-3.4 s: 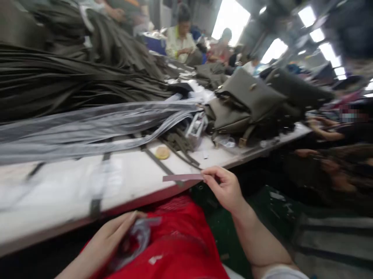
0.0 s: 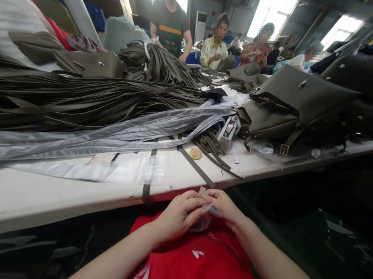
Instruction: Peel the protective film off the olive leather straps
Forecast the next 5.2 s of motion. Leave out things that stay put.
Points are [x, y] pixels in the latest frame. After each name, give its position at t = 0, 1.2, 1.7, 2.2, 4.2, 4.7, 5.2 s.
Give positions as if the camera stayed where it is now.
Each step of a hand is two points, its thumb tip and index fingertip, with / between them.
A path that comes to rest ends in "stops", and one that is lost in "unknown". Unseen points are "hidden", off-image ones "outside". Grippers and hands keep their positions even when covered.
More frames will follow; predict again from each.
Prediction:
olive strap in clear plastic sleeve: [203, 217] [197, 209] [195, 206] [193, 203] hidden [185, 197] [181, 196]
left hand: [204, 210]/[212, 208] [210, 217]/[207, 218] unknown
right hand: [202, 196]/[203, 205] [206, 214]/[202, 209] [235, 203]/[234, 187] unknown

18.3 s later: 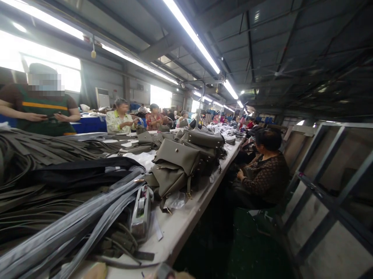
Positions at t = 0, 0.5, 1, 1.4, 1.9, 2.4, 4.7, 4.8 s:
olive strap in clear plastic sleeve: [163, 272] [181, 261] [169, 278] [163, 264] [166, 254] [169, 253] hidden outside
crumpled translucent plastic bag: hidden hidden hidden hidden hidden hidden [219, 242] [215, 248]
right hand: outside/[167, 277] [183, 278]/[181, 261] unknown

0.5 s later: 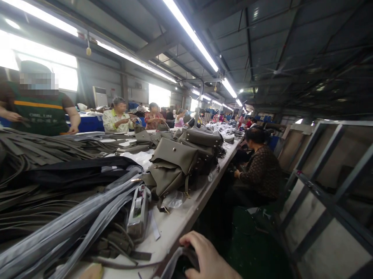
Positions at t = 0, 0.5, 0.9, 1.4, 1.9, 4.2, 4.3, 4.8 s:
olive strap in clear plastic sleeve: [178, 260] [165, 278] [159, 264] [162, 254] [165, 253] hidden outside outside
crumpled translucent plastic bag: hidden hidden hidden hidden hidden [217, 240] [213, 247] outside

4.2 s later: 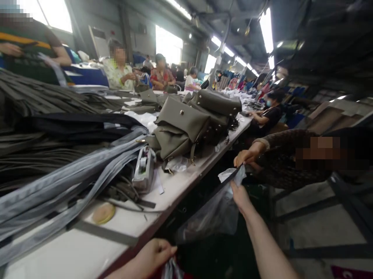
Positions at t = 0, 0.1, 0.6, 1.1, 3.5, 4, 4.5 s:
crumpled translucent plastic bag: [216, 205] [211, 210] [204, 244] [192, 234] outside [215, 267] [212, 231]
right hand: [229, 180]/[224, 189] [220, 192]/[216, 202] [185, 262]/[180, 257] [198, 247]/[199, 219] unknown

